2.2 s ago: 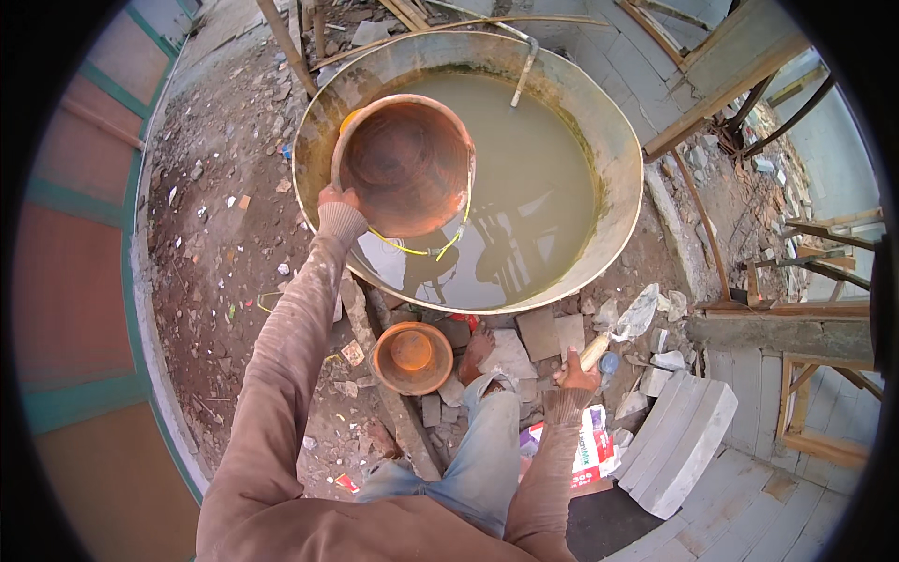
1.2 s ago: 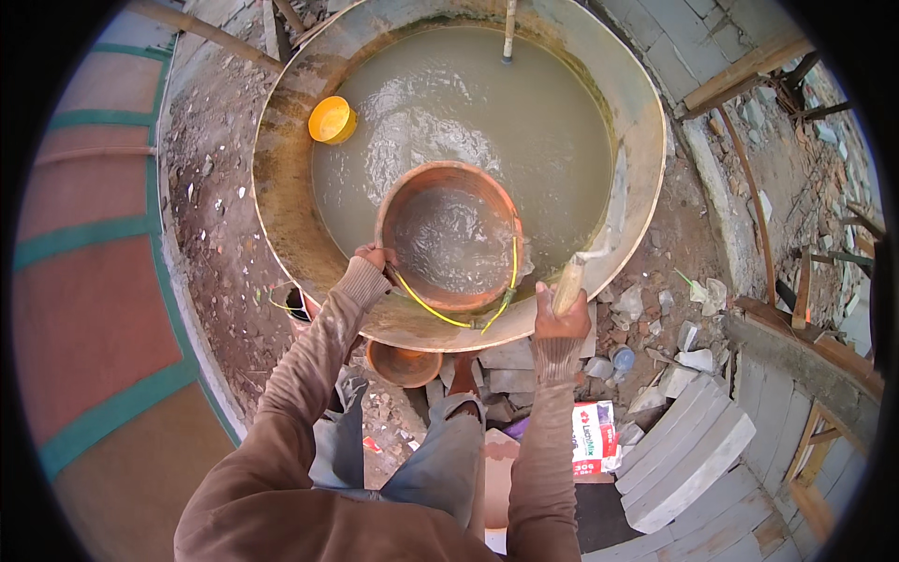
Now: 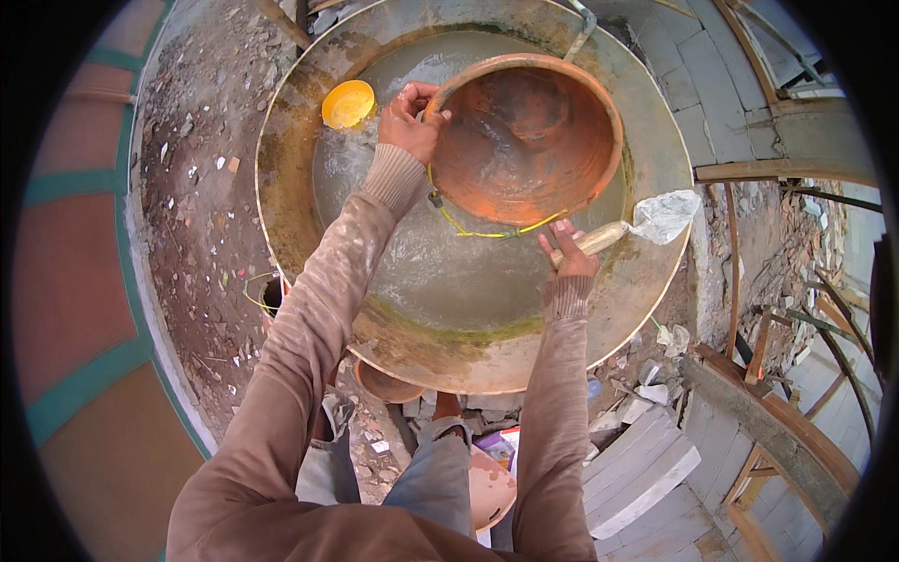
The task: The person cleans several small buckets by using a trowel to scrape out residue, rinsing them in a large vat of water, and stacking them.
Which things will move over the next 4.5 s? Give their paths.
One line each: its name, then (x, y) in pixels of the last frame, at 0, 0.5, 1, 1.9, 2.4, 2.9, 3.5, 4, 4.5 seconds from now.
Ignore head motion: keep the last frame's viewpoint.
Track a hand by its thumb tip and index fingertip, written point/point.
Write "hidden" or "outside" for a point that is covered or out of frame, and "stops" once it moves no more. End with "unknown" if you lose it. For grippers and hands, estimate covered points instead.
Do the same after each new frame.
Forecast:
orange bucket with yellow handle: (524, 140) (492, 163) (391, 208) (396, 191) (394, 184) (413, 208) (449, 211) (423, 233) (419, 229)
trowel with wooden handle: (635, 226) (587, 236) (544, 261) (411, 244) (422, 245) (466, 226) (443, 240) (433, 222) (409, 245)
left hand: (444, 117)/(441, 101) (425, 201)/(426, 199) (360, 239)/(361, 237) (363, 230)/(363, 228) (359, 205)/(350, 193) (397, 208)/(380, 181) (400, 229)/(398, 220) (384, 212)/(381, 214) (371, 231)/(361, 227)
right hand: (559, 226)/(570, 225) (529, 232)/(531, 229) (522, 274)/(529, 278) (432, 276)/(434, 249) (450, 272)/(446, 245) (464, 270)/(482, 258) (438, 257)/(449, 254) (427, 246)/(434, 238) (421, 266)/(422, 258)

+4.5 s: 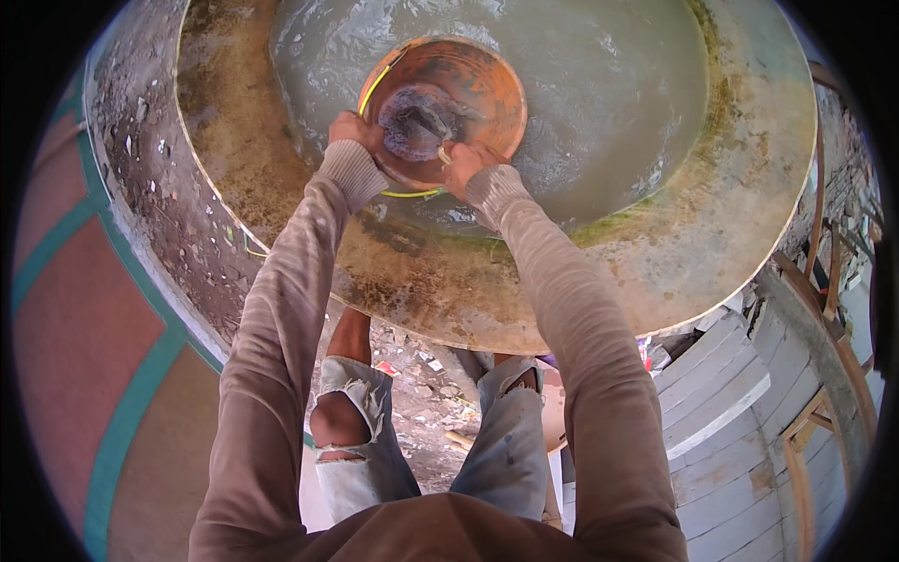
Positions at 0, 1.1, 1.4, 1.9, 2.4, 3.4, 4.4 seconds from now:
orange bucket with yellow handle: (442, 112) (457, 97) (411, 64) hidden hidden (774, 361) hidden
trowel with wooden handle: (433, 136) (481, 120) (457, 167) (757, 45) (812, 132) (755, 426) (623, 331)
left hand: (373, 130)/(359, 129) (401, 115)/(395, 102) (341, 131)/(333, 96) unknown
right hand: (457, 163)/(456, 151) (472, 145)/(476, 133) (462, 209)/(477, 190) (816, 171)/(771, 153) (794, 210)/(753, 217) (720, 401)/(721, 405) (587, 326)/(581, 317)

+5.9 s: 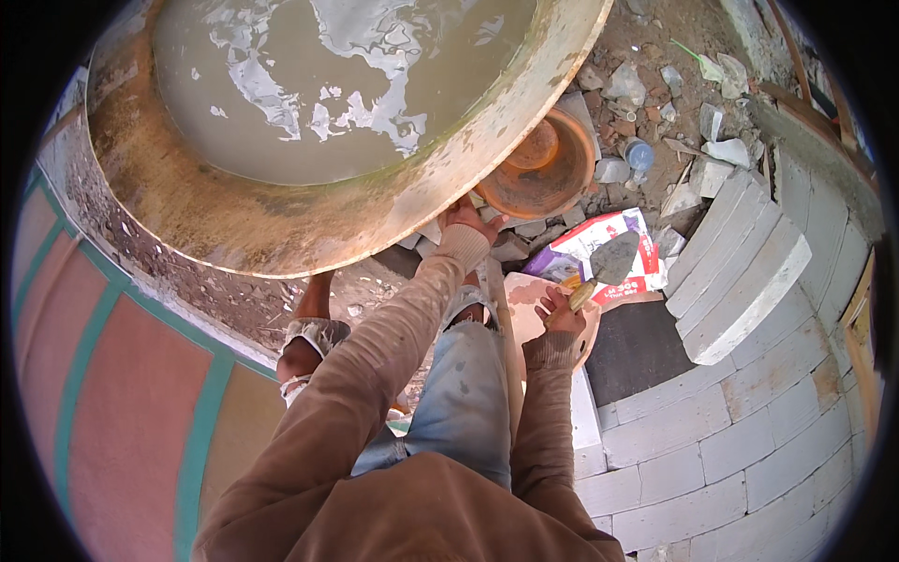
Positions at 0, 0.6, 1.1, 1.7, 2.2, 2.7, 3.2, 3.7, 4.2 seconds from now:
trowel with wooden handle: (600, 274) (683, 225) (337, 238) (246, 267) (328, 257) (397, 221) (339, 291) (492, 290) (381, 103)
cement-coated pale orange bucket: hidden (253, 239) (255, 226) (233, 318) (306, 306) (371, 256) (374, 266) stops
orange bucket with dark cement residue: (268, 263) (268, 263) (268, 263) (268, 263) (268, 263) (284, 262) (247, 315) (187, 125) (280, 48)
left hand: (492, 212)/(463, 193) (341, 257)/(340, 261) (275, 217)/(266, 220) (281, 314)/(273, 311) (305, 335)/(288, 339) (304, 255)/(306, 264) (257, 326)/(257, 325) (188, 172)/(180, 172) (304, 96)/(284, 99)
right hand: (557, 287)/(561, 288) (625, 225)/(624, 224) (357, 262)/(377, 237) (269, 308)/(279, 291) (345, 306)/(345, 286) (408, 268)/(413, 254) (359, 326)/(354, 321) (426, 309)/(441, 303) (405, 163)/(433, 146)

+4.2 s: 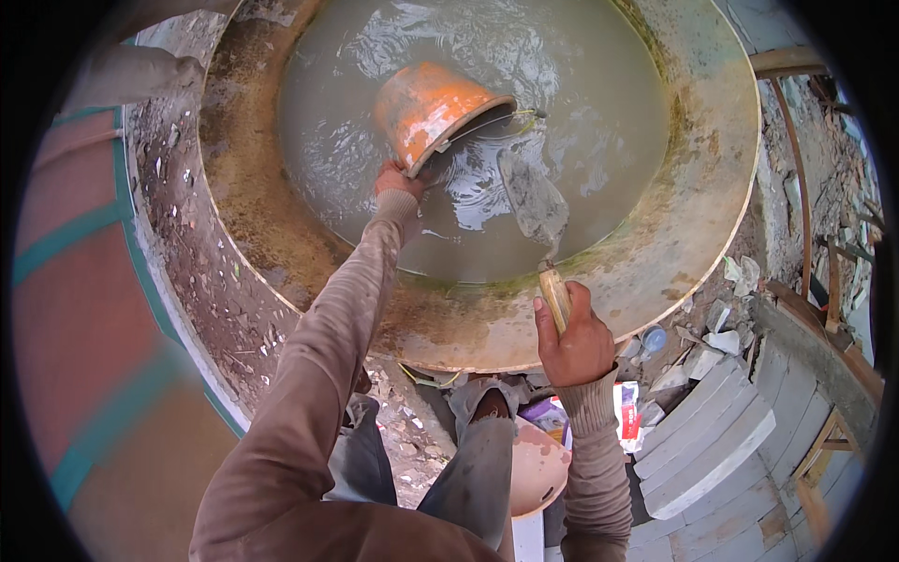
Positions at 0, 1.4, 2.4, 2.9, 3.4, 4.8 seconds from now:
trowel with wooden handle: (544, 246) (615, 165) (594, 148) (578, 227) (577, 185) (703, 124)
orange bucket with dark cement residue: (435, 117) outside (459, 79) (451, 107) (381, 13) (502, 63)
left hand: (423, 175)/(401, 165) (227, 84)/(255, 22) (413, 109)/(409, 113) (392, 139)/(386, 125) (283, 75)/(271, 23) (410, 126)/(401, 140)
right hand: (544, 308)/(567, 303) (546, 215)/(571, 227) (560, 140)/(557, 152) (533, 215)/(524, 231) (538, 237)/(541, 248) (622, 155)/(638, 160)

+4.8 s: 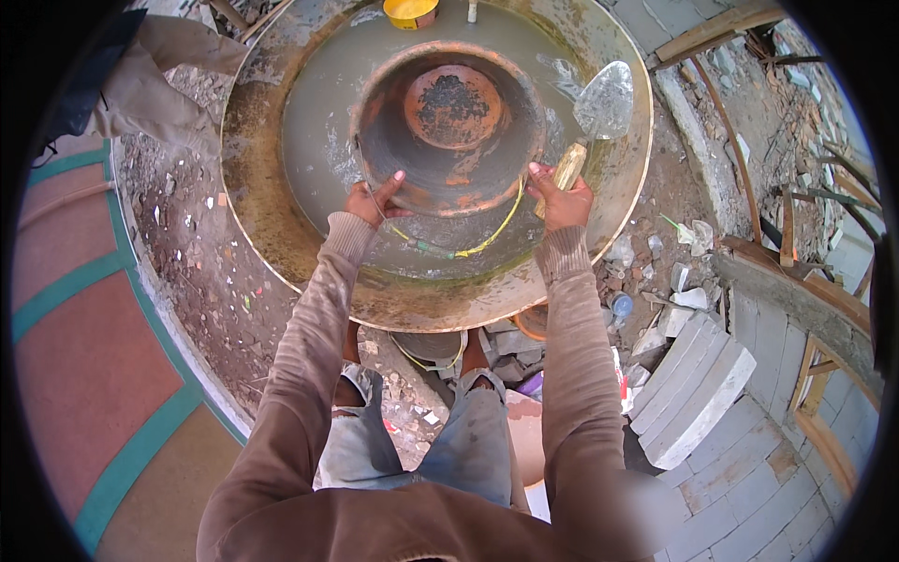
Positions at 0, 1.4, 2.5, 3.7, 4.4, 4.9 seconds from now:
trowel with wooden handle: (587, 133) (650, 191) (548, 248) (630, 244) (497, 222) (554, 186)
orange bucket with dark cement residue: (448, 129) (496, 202) (445, 209) (438, 218) (444, 199) (455, 197)
left hand: (397, 172)/(391, 179) (480, 228)/(475, 227) (466, 273)/(469, 256) (405, 225)/(406, 233) (401, 191)/(417, 187) (398, 177)/(422, 180)
right hand: (532, 170)/(546, 169) (538, 233)/(554, 245) (536, 287)/(539, 303) (568, 288)/(576, 293) (495, 274)/(516, 256) (496, 250)/(530, 237)

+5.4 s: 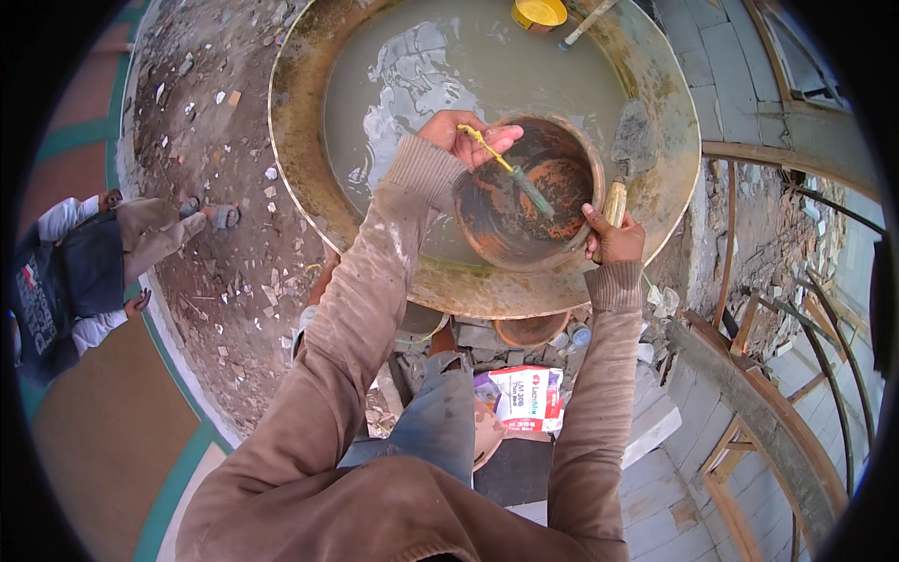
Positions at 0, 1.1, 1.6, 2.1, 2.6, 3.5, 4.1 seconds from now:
trowel with wooden handle: (625, 169) (789, 325) (581, 249) (627, 326) (739, 345) (650, 284) (575, 292)
orange bucket with dark cement residue: (528, 192) (508, 183) (488, 195) (500, 188) (483, 171) (509, 171) (493, 157)
left hand: (474, 120)/(487, 127) (502, 217)/(480, 223) (494, 214)/(477, 218) (492, 272)/(498, 260) (411, 158)/(430, 164) (473, 174)/(478, 187) (454, 169)/(446, 175)
right hand: (584, 205)/(595, 213) (639, 276)/(624, 271) (562, 292)/(560, 299) (592, 344)/(571, 347) (680, 365)/(657, 336) (605, 308)/(589, 323) (537, 319)/(526, 333)

